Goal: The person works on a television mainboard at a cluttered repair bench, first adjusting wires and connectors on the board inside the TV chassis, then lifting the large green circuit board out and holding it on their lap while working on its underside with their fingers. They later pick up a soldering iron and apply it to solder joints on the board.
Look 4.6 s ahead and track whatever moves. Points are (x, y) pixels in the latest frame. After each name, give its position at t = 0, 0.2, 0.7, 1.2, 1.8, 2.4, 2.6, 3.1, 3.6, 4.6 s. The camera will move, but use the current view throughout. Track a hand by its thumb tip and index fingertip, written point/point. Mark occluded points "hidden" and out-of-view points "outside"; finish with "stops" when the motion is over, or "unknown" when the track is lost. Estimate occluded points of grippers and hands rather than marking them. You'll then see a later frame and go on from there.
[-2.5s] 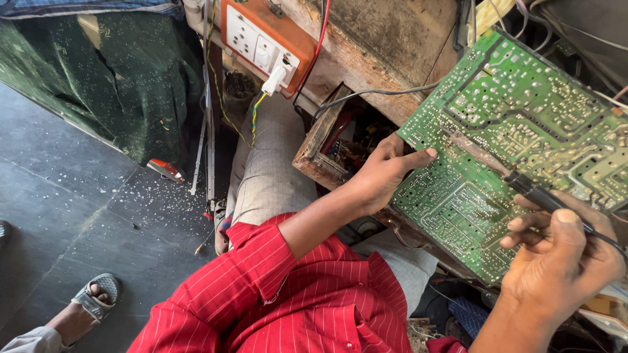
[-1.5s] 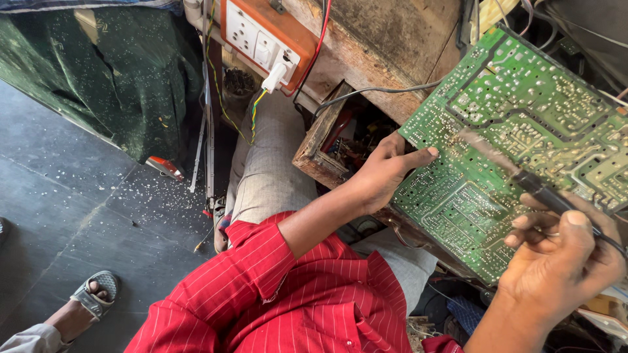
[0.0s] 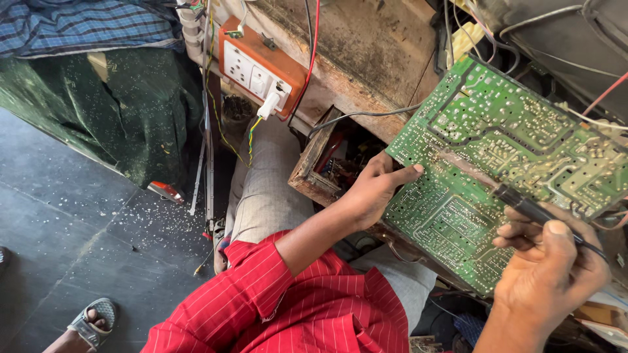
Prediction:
soldering iron with black handle: (507, 194) (504, 194) (500, 195) (499, 196) (498, 197) (499, 199) (498, 198) (506, 200) (500, 200) (493, 201)
left hand: (419, 168)/(422, 155) (420, 168)/(422, 155) (420, 169)/(424, 154) (419, 169)/(424, 154) (419, 170)/(425, 154) (418, 170)/(423, 154) (418, 170)/(424, 154) (417, 170)/(421, 155) (417, 169)/(412, 167) (417, 169)/(423, 155)
right hand: (550, 230)/(537, 217) (547, 230)/(532, 219) (541, 229)/(529, 211) (539, 231)/(528, 214) (536, 231)/(528, 213) (538, 230)/(531, 212) (539, 230)/(530, 212) (546, 233)/(534, 220) (541, 229)/(528, 213) (533, 231)/(524, 216)

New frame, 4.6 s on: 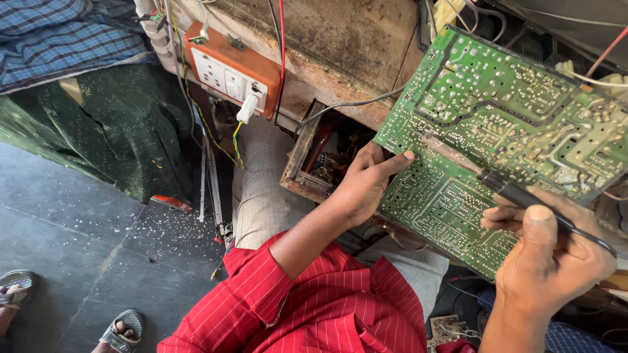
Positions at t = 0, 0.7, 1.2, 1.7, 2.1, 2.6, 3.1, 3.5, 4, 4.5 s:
soldering iron with black handle: (493, 180) (516, 181) (502, 176) (499, 177) (496, 179) (497, 178) (502, 178) (500, 180) (498, 176) (496, 177)
right hand: (537, 208)/(527, 192) (564, 217)/(549, 205) (547, 207)/(530, 189) (544, 204)/(528, 190) (540, 208)/(529, 194) (543, 206)/(530, 192) (549, 209)/(535, 195) (543, 211)/(537, 199) (541, 207)/(532, 195) (543, 207)/(527, 194)

